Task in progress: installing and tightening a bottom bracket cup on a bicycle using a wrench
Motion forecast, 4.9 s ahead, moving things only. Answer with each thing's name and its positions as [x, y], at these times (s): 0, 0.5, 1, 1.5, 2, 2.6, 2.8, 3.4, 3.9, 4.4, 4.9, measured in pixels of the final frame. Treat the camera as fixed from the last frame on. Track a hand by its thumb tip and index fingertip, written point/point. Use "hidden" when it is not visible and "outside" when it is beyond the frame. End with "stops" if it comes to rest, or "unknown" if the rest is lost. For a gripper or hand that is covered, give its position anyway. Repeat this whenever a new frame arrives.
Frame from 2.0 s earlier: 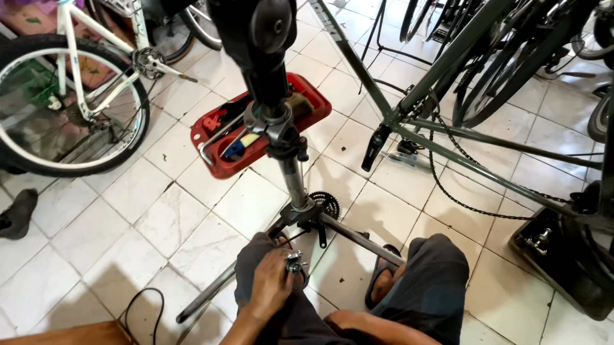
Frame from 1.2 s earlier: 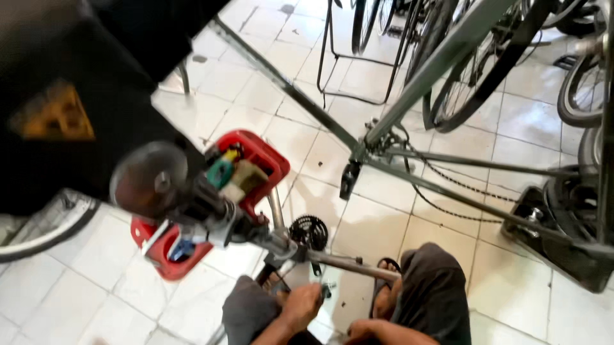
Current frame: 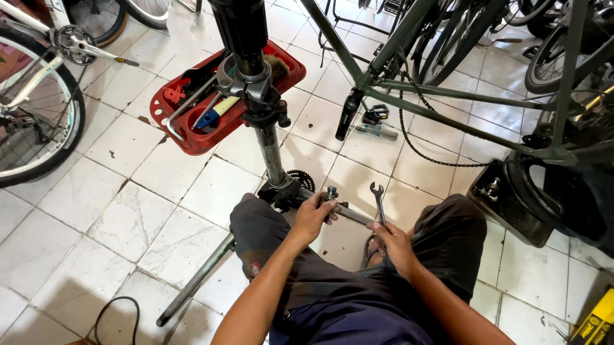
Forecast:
silver open-ended wrench: [381, 216] [367, 217] [368, 220] [373, 203] [372, 182] [363, 163] [358, 144] [347, 147] stops
small metal crank puller tool: [331, 195] [346, 206] [341, 213] [351, 194] [349, 175] [340, 125] [344, 116] hidden hidden hidden hidden
left hand: [333, 203]/[336, 198] [348, 213]/[356, 202] [352, 214]/[350, 215] [355, 199]/[360, 197] [356, 174]/[362, 174] [345, 128]/[340, 132] [348, 117]/[342, 122] [347, 113]/[346, 123] [353, 113]/[344, 116] [351, 110]/[348, 120] [354, 109]/[350, 121]
right hand: [375, 223]/[368, 227] [352, 212]/[348, 221] [347, 223]/[348, 220] [358, 208]/[354, 204] [358, 186]/[354, 187] [355, 158]/[348, 162] [350, 141]/[345, 138] [334, 139]/[333, 139] [338, 136]/[337, 137] stops

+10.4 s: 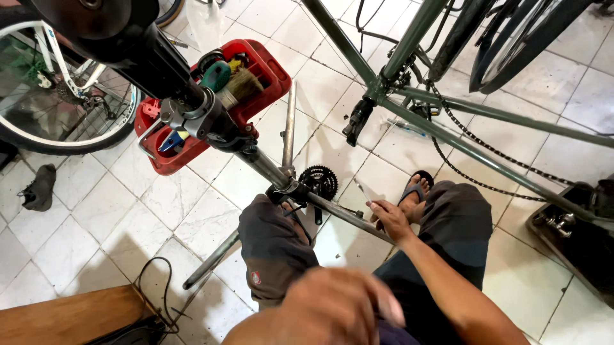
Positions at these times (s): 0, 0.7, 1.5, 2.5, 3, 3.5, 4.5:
silver open-ended wrench: [370, 202] [398, 171] [404, 106] [397, 127] [396, 142] [397, 147] [380, 165]
small metal crank puller tool: [348, 129] [354, 132] [356, 130] [349, 128] [350, 130] [353, 129] [359, 140]
black crank arm: [358, 122] [364, 130] [356, 122] [347, 114] [334, 103] [335, 107] [363, 129]
left hand: [343, 342]/outside [349, 131]/[356, 120] [356, 143]/[350, 116] [353, 145]/[342, 105] [353, 147]/[345, 103] [352, 146]/[344, 106] [366, 149]/[359, 128]
right hand: [374, 204]/[367, 203] [402, 176]/[399, 173] [394, 110]/[399, 105] [410, 128]/[412, 123] [426, 157]/[427, 151] [412, 162]/[413, 155] [371, 167]/[369, 170]

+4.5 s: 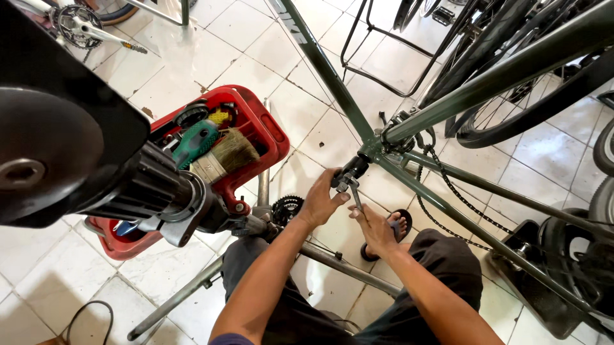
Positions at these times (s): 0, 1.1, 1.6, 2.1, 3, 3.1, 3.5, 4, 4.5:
silver open-ended wrench: [361, 207] [390, 197] [388, 198] [382, 197] [356, 210] [365, 217] [387, 200] [380, 196] [378, 198]
black crank arm: [347, 172] [318, 145] [321, 146] [319, 146] [341, 166] [337, 162] [322, 141] [321, 142] [319, 152]
left hand: [353, 197]/[343, 171] [337, 197]/[333, 151] [345, 197]/[334, 153] [335, 141]/[322, 152] [338, 155]/[337, 176] [335, 145]/[328, 170] [346, 143]/[331, 146] [346, 143]/[330, 147] [335, 140]/[325, 156]
right hand: [353, 210]/[349, 211] [413, 217]/[412, 209] [402, 213]/[401, 212] [397, 219]/[406, 221] [357, 221]/[359, 224] [371, 232]/[371, 234] [404, 221]/[405, 214] [396, 213]/[402, 215] [392, 214]/[403, 225]

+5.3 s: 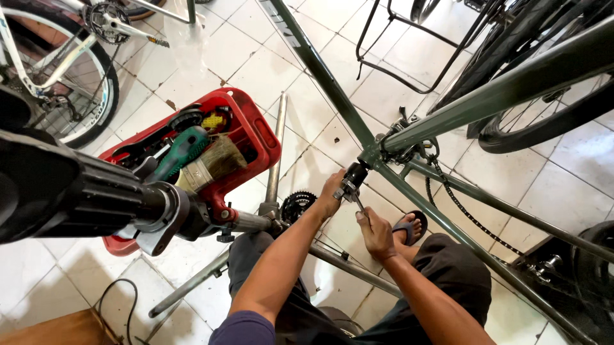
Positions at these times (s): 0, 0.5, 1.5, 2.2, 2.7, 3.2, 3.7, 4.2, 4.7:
silver open-ended wrench: [362, 208] [387, 211] [384, 207] [373, 208] [372, 219] [430, 288] [414, 279] [417, 279] [420, 280]
black crank arm: [351, 178] [321, 163] [324, 155] [347, 170] [351, 177] [346, 184] [346, 184] [346, 184] [350, 181]
left hand: [353, 178]/[355, 180] [341, 141]/[328, 163] [344, 149]/[326, 163] [360, 158]/[357, 176] [353, 159]/[361, 179] [333, 212]/[335, 207] [339, 264]/[329, 263] [347, 247]/[346, 240] [359, 186]/[347, 180]
right hand: [359, 213]/[362, 222] [400, 234]/[404, 229] [402, 228]/[410, 238] [379, 221]/[385, 228] [369, 230]/[376, 238] [439, 305]/[444, 309] [430, 298]/[435, 298] [432, 299]/[437, 298] [439, 297]/[441, 301]

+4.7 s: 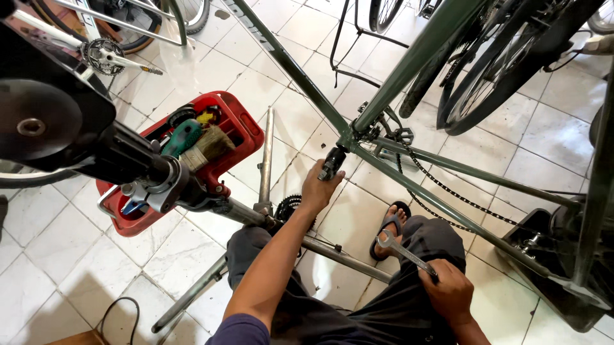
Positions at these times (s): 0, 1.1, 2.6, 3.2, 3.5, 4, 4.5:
silver open-ended wrench: [407, 254] [401, 235] [365, 186] [361, 184] [360, 190] stops
black crank arm: [332, 164] [319, 157] [308, 139] [303, 140] [311, 149] [328, 160] [333, 161]
left hand: [342, 172]/[332, 169] [314, 164]/[313, 153] [320, 146]/[321, 151] [326, 139]/[312, 154] [325, 144]/[314, 165] [333, 152]/[335, 168] [333, 154]/[345, 172]
right hand: [425, 267]/[427, 270] [413, 258]/[416, 258] [372, 201]/[382, 209] [375, 200]/[382, 208] [370, 207]/[376, 207] [370, 211]/[375, 211] [367, 206]/[369, 211]

